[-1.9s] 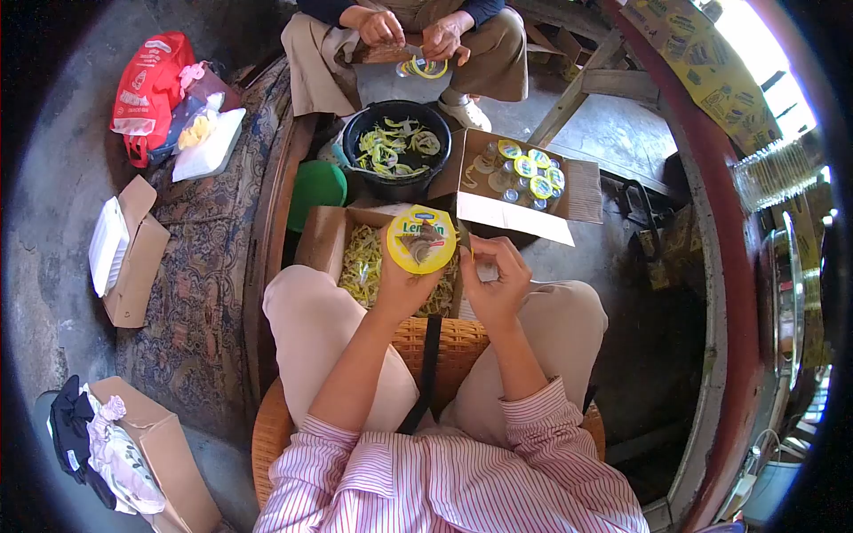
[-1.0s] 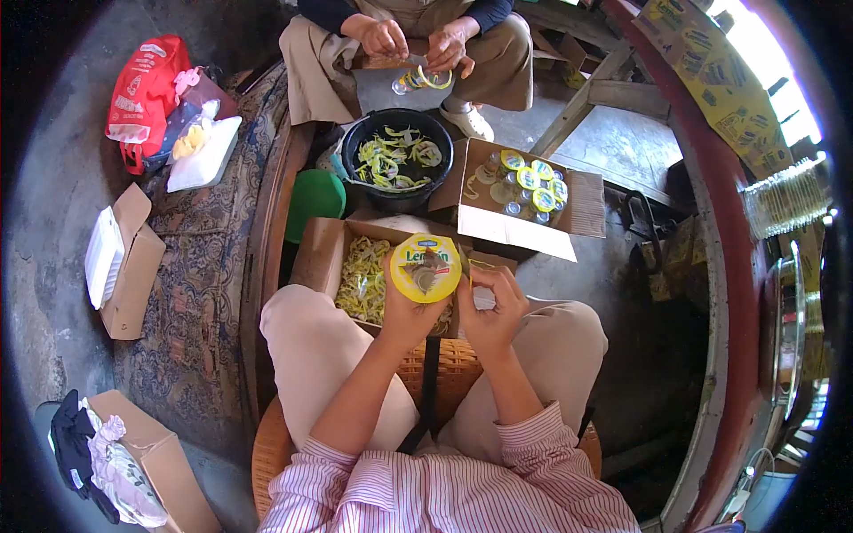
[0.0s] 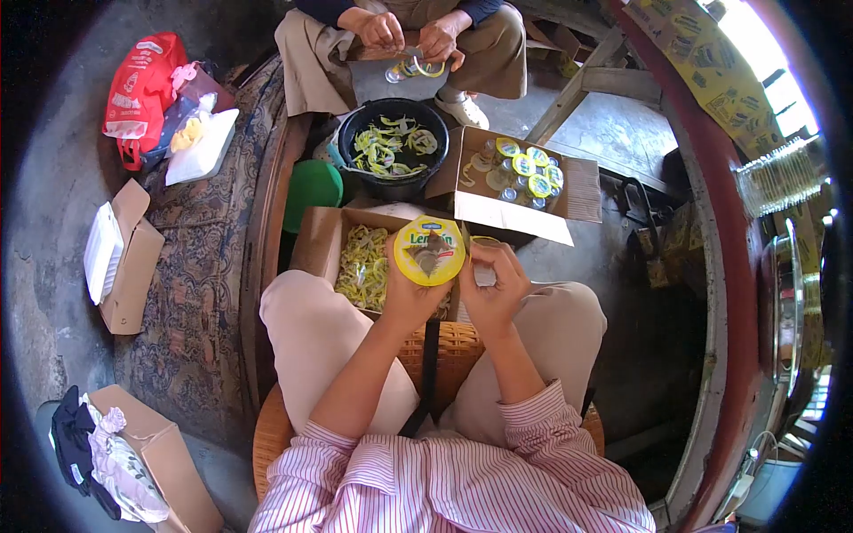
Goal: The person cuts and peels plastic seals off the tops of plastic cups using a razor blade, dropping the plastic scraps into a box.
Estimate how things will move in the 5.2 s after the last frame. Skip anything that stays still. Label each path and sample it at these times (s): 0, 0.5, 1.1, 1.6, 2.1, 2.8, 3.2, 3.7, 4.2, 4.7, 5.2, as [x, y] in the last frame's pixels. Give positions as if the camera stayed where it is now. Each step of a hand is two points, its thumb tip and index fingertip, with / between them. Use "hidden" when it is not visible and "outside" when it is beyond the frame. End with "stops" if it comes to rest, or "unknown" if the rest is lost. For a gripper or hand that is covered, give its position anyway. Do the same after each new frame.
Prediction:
clear plastic cup with yellow rim: [429, 252] [422, 250] [426, 255] [429, 259] [427, 268] [422, 262] [421, 264] [428, 273] [429, 275] [433, 261] [425, 260]
yellow printed plastic seal: [429, 249] [422, 249] [427, 252] [429, 258] [427, 267] [422, 261] [421, 262] [428, 272] [428, 273] [433, 259] [425, 260]
left hand: [451, 274]/[421, 230] [448, 272]/[413, 225] [450, 280]/[419, 232] [454, 288]/[425, 235] [450, 299]/[434, 241] [449, 288]/[429, 233] [447, 288]/[429, 234] [447, 303]/[431, 242] [448, 307]/[436, 245] [449, 295]/[429, 238] [454, 282]/[424, 233]

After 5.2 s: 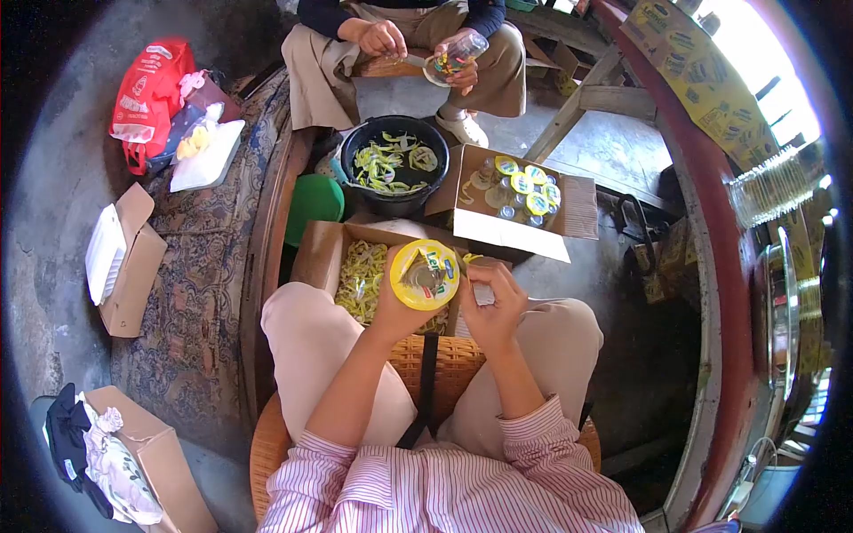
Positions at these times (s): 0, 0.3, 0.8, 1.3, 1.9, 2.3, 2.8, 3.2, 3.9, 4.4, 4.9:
clear plastic cup with yellow rim: [425, 274] [433, 282] [432, 291] [431, 294] [431, 285] [427, 276] [430, 284] [429, 290] [421, 274] [428, 283] [421, 276]
yellow printed plastic seal: [425, 274] [433, 282] [432, 291] [431, 294] [431, 285] [427, 276] [430, 284] [429, 290] [421, 274] [428, 283] [421, 276]
left hand: [453, 296]/[425, 249] [454, 303]/[434, 256] [453, 320]/[444, 267] [446, 328]/[443, 270] [452, 313]/[433, 254] [455, 300]/[428, 248] [453, 311]/[439, 255] [447, 323]/[437, 258] [441, 305]/[426, 250] [446, 314]/[438, 257] [441, 308]/[429, 251]

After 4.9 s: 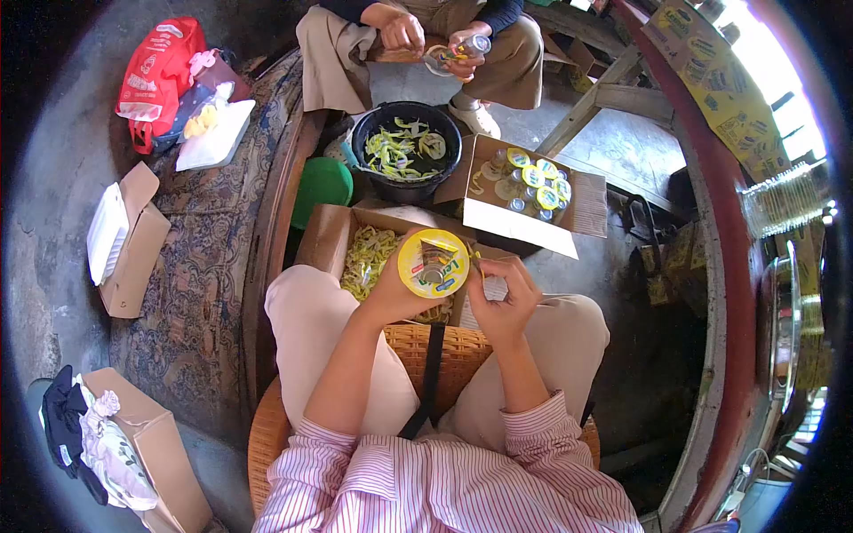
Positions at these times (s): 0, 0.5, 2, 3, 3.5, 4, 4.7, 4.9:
clear plastic cup with yellow rim: [433, 264] [440, 273] [411, 253] [430, 260] [422, 250] [422, 254] [392, 245] [370, 243]
yellow printed plastic seal: [433, 264] [440, 273] [411, 253] [430, 260] [422, 250] [422, 254] [392, 245] [370, 243]
left hand: [453, 297]/[443, 238] [454, 304]/[448, 245] [436, 280]/[414, 224] [451, 287]/[423, 232] [444, 278]/[405, 223] [450, 285]/[407, 216] [425, 271]/[369, 211] [409, 269]/[349, 208]
right hand: [476, 270]/[482, 265] [479, 269]/[480, 259] [453, 299]/[451, 249] [446, 293]/[434, 271] [423, 295]/[418, 266] [422, 287]/[413, 264] [440, 273]/[439, 258] [444, 267]/[448, 241]

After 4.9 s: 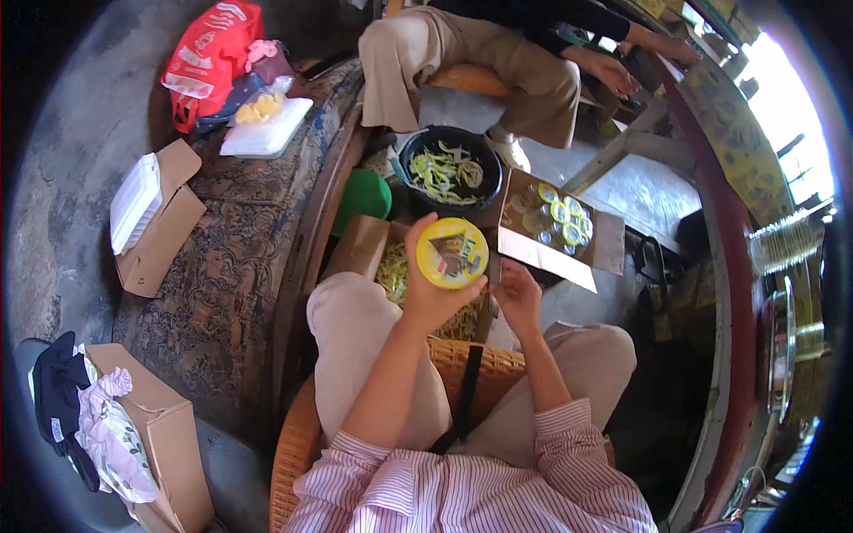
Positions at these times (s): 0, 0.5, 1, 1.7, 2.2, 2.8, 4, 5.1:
clear plastic cup with yellow rim: [452, 253] [472, 264] [479, 268] [489, 282] [492, 284] stops
metal razor blade: hidden [536, 261] [529, 267] [522, 266] [523, 266] [528, 264] [522, 271] [553, 268]
yellow printed plastic seal: [452, 253] [472, 264] [479, 268] [489, 282] [492, 284] [498, 290] [497, 282] [502, 283]
left hand: [484, 282]/[436, 218] [498, 290]/[464, 229] [501, 296]/[469, 232] [510, 306]/[488, 248] [512, 310]/[496, 252] [510, 320]/[504, 256] [501, 312]/[494, 257] [511, 322]/[503, 267]
right hand: [494, 286]/[500, 263] [530, 277]/[539, 263] [531, 278]/[535, 265] [531, 280]/[532, 269] [532, 279]/[533, 271] [535, 279]/[538, 269] [537, 285]/[539, 277] [537, 296]/[524, 267]

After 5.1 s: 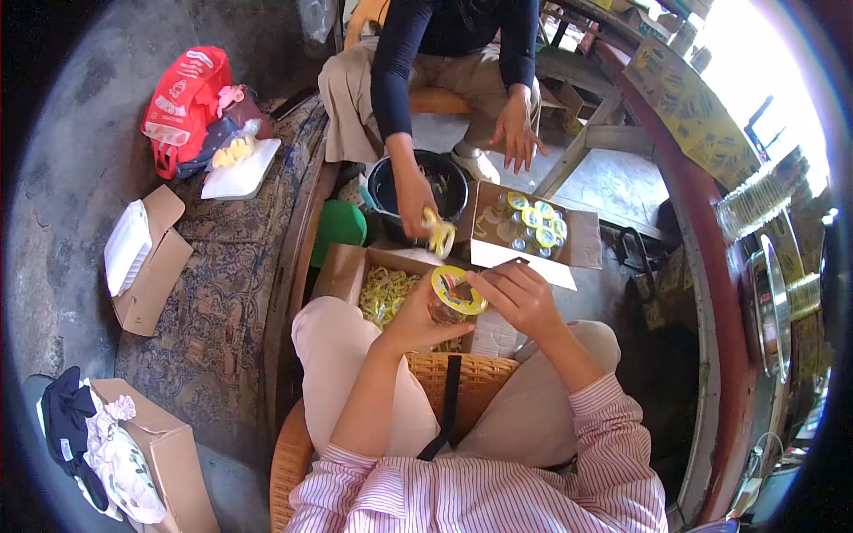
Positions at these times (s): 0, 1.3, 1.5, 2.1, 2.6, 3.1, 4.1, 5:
clear plastic cup with yellow rim: [453, 296] [457, 309] [459, 313] [461, 293] [463, 306] [464, 321] [469, 304] [472, 292]
metal razor blade: [504, 268] [492, 274] [488, 279] [487, 274] [508, 270] [513, 269] [514, 267] hidden
yellow printed plastic seal: [458, 289] [469, 294] [471, 298] [472, 280] [476, 292] [482, 296] [477, 294] [479, 285]
left hand: [472, 325]/[458, 274] [467, 325]/[467, 287] [466, 333]/[476, 297] [459, 307]/[455, 266] [478, 334]/[474, 291] [464, 340]/[483, 304] [473, 341]/[468, 284] [476, 323]/[466, 274]
right hand: [494, 297]/[473, 271] [496, 292]/[487, 261] [494, 296]/[487, 264] [507, 283]/[495, 252] [503, 295]/[492, 261] [505, 295]/[495, 263] [510, 294]/[495, 263] [515, 292]/[499, 256]

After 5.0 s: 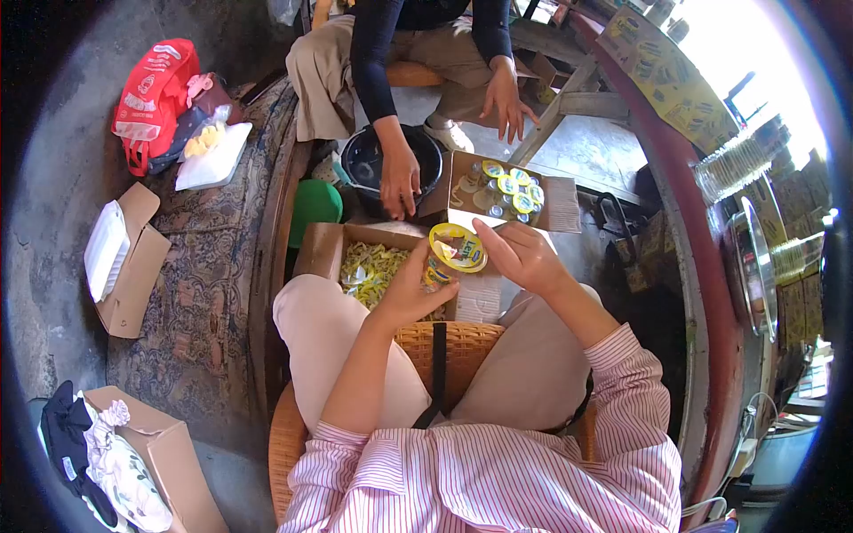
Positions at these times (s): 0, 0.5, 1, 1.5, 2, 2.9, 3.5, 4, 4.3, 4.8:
clear plastic cup with yellow rim: [452, 256] [453, 257] [460, 286] [451, 305] [443, 305] [444, 308] [432, 276] [414, 238] [409, 245] [401, 231]
metal razor blade: hidden hidden [491, 233] [479, 239] [472, 245] [484, 225] hidden hidden hidden hidden
yellow printed plastic seal: [458, 248] [458, 249] [473, 262] [468, 263] [466, 265] [496, 254] hidden hidden hidden hidden
left hand: [459, 286]/[445, 238] [460, 285]/[443, 242] [468, 321]/[473, 291] [456, 329]/[476, 297] [439, 335]/[470, 309] [422, 340]/[474, 319] [439, 322]/[453, 273] [437, 270]/[417, 219] [431, 259]/[405, 217] [418, 247]/[386, 209]
right hand: [496, 253]/[477, 216] [491, 250]/[470, 218] [491, 260]/[474, 231] [477, 274]/[462, 256] [476, 277]/[464, 260] [483, 235]/[485, 230] [448, 287]/[434, 263] [452, 301]/[426, 263] [449, 293]/[431, 264] [461, 292]/[450, 265]

